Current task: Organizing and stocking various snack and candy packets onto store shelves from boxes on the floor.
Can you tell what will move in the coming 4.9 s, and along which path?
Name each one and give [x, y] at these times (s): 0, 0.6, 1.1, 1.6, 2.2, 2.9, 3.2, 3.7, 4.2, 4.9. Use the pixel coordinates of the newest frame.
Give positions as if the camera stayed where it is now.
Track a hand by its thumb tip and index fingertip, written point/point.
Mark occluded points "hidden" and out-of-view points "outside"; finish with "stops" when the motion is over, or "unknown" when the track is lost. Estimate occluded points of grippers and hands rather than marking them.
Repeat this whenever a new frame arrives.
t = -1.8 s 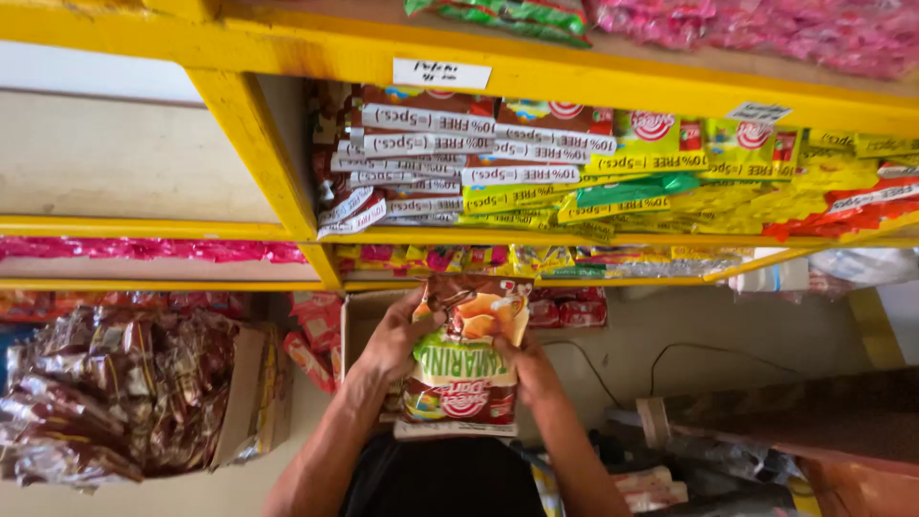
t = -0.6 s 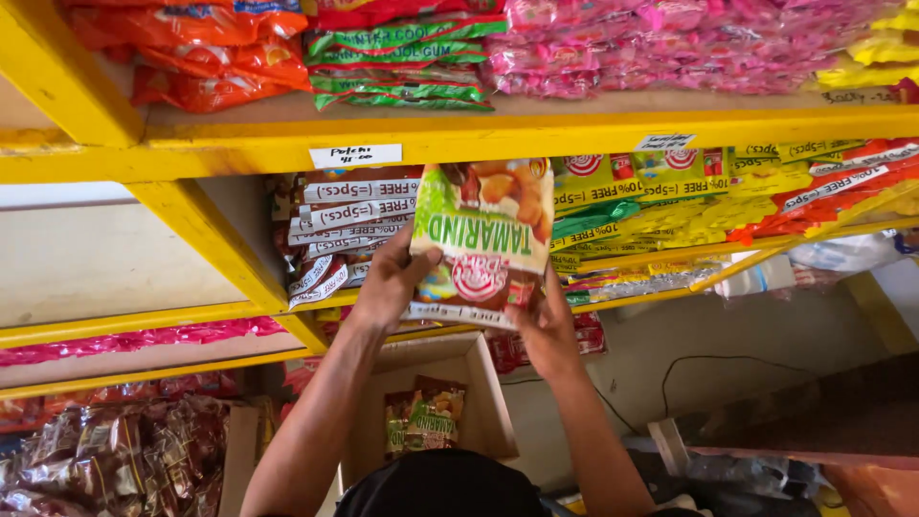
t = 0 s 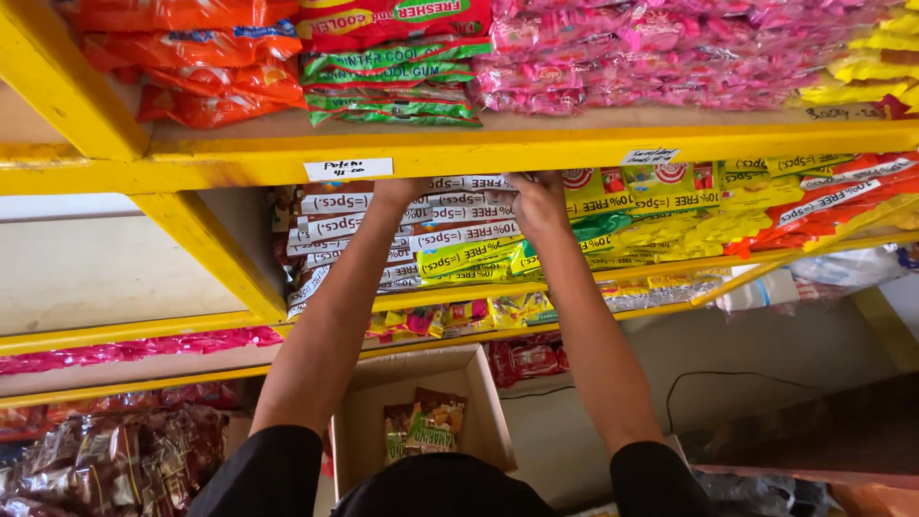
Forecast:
tamarind candy bag: [467, 182] [476, 188] [469, 185] [477, 194] hidden hidden hidden [497, 199] stops
tamarind candy bag: [435, 422] [435, 422] [435, 422] [435, 422] [435, 422] [433, 461] [448, 486] [409, 473] [399, 486] [365, 356]
left hand: [435, 153]/[434, 139] [482, 212]/[463, 153] [484, 206]/[475, 138] [465, 227]/[454, 174] [411, 356]/[399, 335] [431, 485]/[402, 473] [435, 480]/[431, 480] [391, 440]/[402, 449] [362, 441]/[387, 438] [331, 341]/[334, 304]
right hand: [507, 171]/[517, 146] [504, 170]/[513, 155] [484, 185]/[496, 156] [483, 218]/[505, 167] [454, 362]/[460, 329] [468, 488]/[476, 482] [452, 478]/[452, 484] [419, 440]/[410, 448] [445, 442]/[426, 443] [430, 316]/[431, 278]

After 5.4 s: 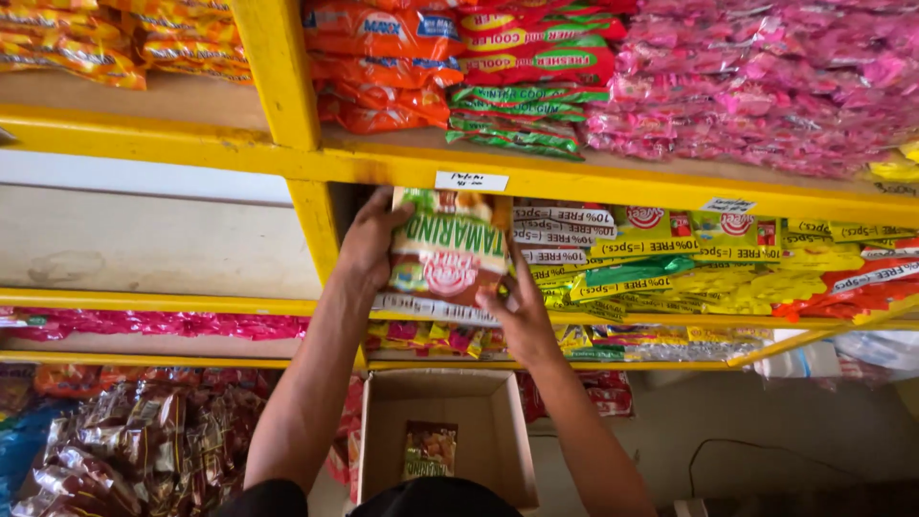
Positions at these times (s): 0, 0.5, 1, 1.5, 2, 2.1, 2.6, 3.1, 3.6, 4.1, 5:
tamarind candy bag: [448, 251] [458, 209] [465, 207] [459, 212] [451, 203] [450, 204] [441, 206] [443, 213] [445, 208] [459, 210] [462, 212]
left hand: [412, 208]/[415, 188] [418, 182]/[418, 170] [472, 182]/[460, 154] [476, 176]/[467, 151] [457, 142]/[450, 119] [454, 134]/[447, 111] [434, 174]/[431, 155] [436, 159]/[436, 141] [434, 193]/[436, 179] [448, 195]/[441, 181] [440, 197]/[416, 184]
right hand: [479, 302]/[507, 247] [495, 205]/[508, 181] [480, 211]/[497, 185] [454, 236]/[483, 187] [449, 238]/[472, 186] [450, 233]/[470, 183] [452, 213]/[471, 179] [454, 212]/[470, 189] [456, 218]/[472, 174] [462, 219]/[477, 176] [472, 254]/[485, 190]

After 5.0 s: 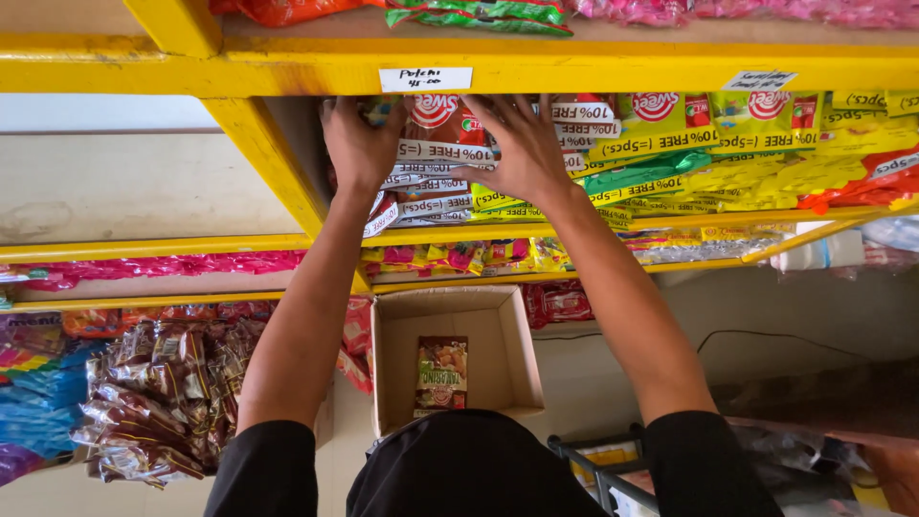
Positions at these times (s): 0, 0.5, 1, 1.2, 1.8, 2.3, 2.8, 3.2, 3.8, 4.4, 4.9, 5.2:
tamarind candy bag: [435, 122] [434, 114] [435, 109] [446, 115] [450, 101] [446, 97] [439, 112] [444, 146] stops
tamarind candy bag: [441, 375] [441, 375] [441, 375] [441, 375] [441, 375] [441, 375] [441, 375] [441, 375] [441, 375] [432, 373] [430, 392] [430, 404]
left hand: [406, 102]/[374, 87] [441, 160]/[401, 75] [434, 142]/[421, 87] [452, 128]/[426, 83] [438, 105]/[417, 48] [416, 132]/[396, 75] [424, 149]/[383, 73] [414, 200]/[379, 156] [442, 384]/[433, 379] [451, 401]/[436, 398] [437, 395]/[430, 392] [429, 383]/[444, 391]
right hand: [452, 174]/[463, 89] [450, 45]/[450, 26] [448, 45]/[451, 19] [464, 62]/[465, 35] [483, 104]/[490, 71] [492, 120]/[494, 75] [489, 133]/[496, 80] [484, 185]/[501, 149] [474, 401]/[485, 383] [460, 404]/[468, 393] [463, 415]/[460, 417] [458, 394]/[447, 398]

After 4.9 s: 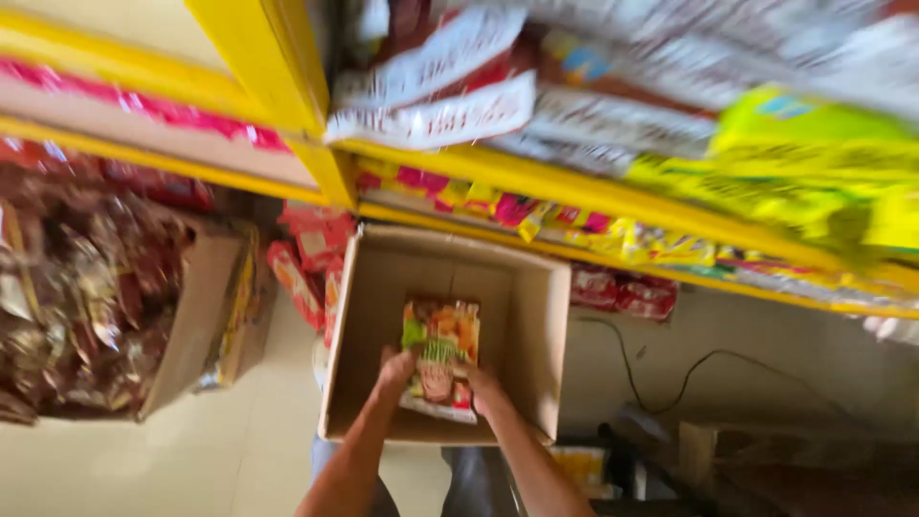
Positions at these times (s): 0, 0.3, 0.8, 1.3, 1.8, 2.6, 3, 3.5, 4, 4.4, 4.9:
tamarind candy bag: [439, 359] [477, 448] outside outside hidden hidden hidden hidden outside outside outside
left hand: [428, 326]/[419, 317] [438, 339]/[454, 351] [522, 388]/[535, 375] [778, 400]/[774, 388] unknown
right hand: [452, 357]/[446, 355] [474, 365]/[453, 358] [571, 426]/[557, 390] [678, 513]/[666, 440] [848, 459]/[873, 377] outside outside outside outside outside outside

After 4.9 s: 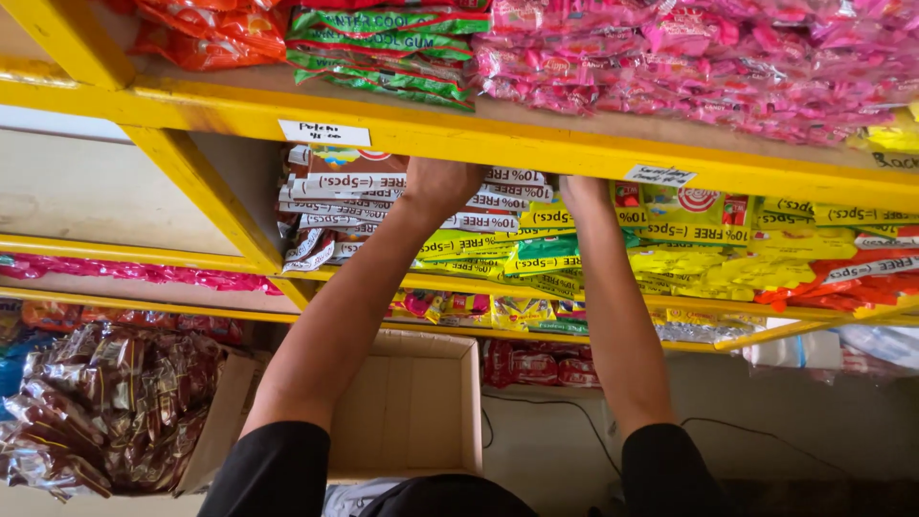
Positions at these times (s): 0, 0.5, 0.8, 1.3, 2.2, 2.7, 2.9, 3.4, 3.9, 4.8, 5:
tamarind candy bag: [352, 167] [352, 167] [352, 167] [352, 167] [379, 158] [370, 155] [370, 157] [352, 164] stops
tamarind candy bag: [503, 177] [498, 185] [496, 174] [488, 179] [478, 168] [458, 160] [458, 166] [469, 182] [472, 182] [480, 172] [480, 172]
left hand: [482, 154]/[481, 137] [509, 187]/[492, 151] [504, 203]/[492, 137] [484, 220]/[463, 139] [414, 155]/[387, 107] [407, 130]/[389, 88] [404, 149]/[379, 104] [365, 191]/[291, 160] [360, 172]/[280, 148] [362, 193]/[275, 175] [356, 238]/[304, 218]
right hand: [576, 132]/[574, 115] [533, 176]/[537, 165] [528, 174]/[532, 167] [525, 177]/[544, 167] [469, 182]/[463, 137] [450, 157]/[468, 116] [442, 176]/[463, 124] [422, 204]/[446, 158] [420, 198]/[445, 151] [441, 221]/[461, 174] [449, 255]/[462, 218]

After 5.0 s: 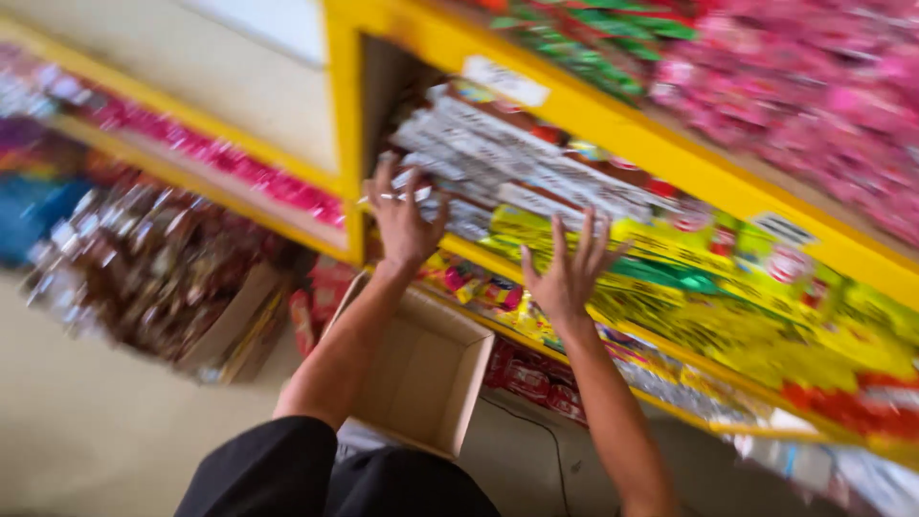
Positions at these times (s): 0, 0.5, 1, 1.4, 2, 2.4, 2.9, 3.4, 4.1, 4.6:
brown Champi candy bag: hidden hidden hidden hidden hidden hidden hidden [138, 234] [10, 224] [6, 255]
left hand: [446, 199]/[412, 162] [312, 505]/[291, 504] outside outside [78, 387]/[82, 389] [62, 392]/[63, 401] [18, 403]/[19, 415] outside [13, 226]/[33, 219] outside/[15, 218]
right hand: [525, 247]/[557, 216] [439, 373]/[441, 356] [436, 415]/[440, 404] [416, 423]/[422, 420] [347, 392]/[347, 394] [292, 345]/[296, 350] [143, 250]/[158, 231] [127, 241]/[138, 237] [9, 228]/[59, 210] [44, 245]/[58, 245]

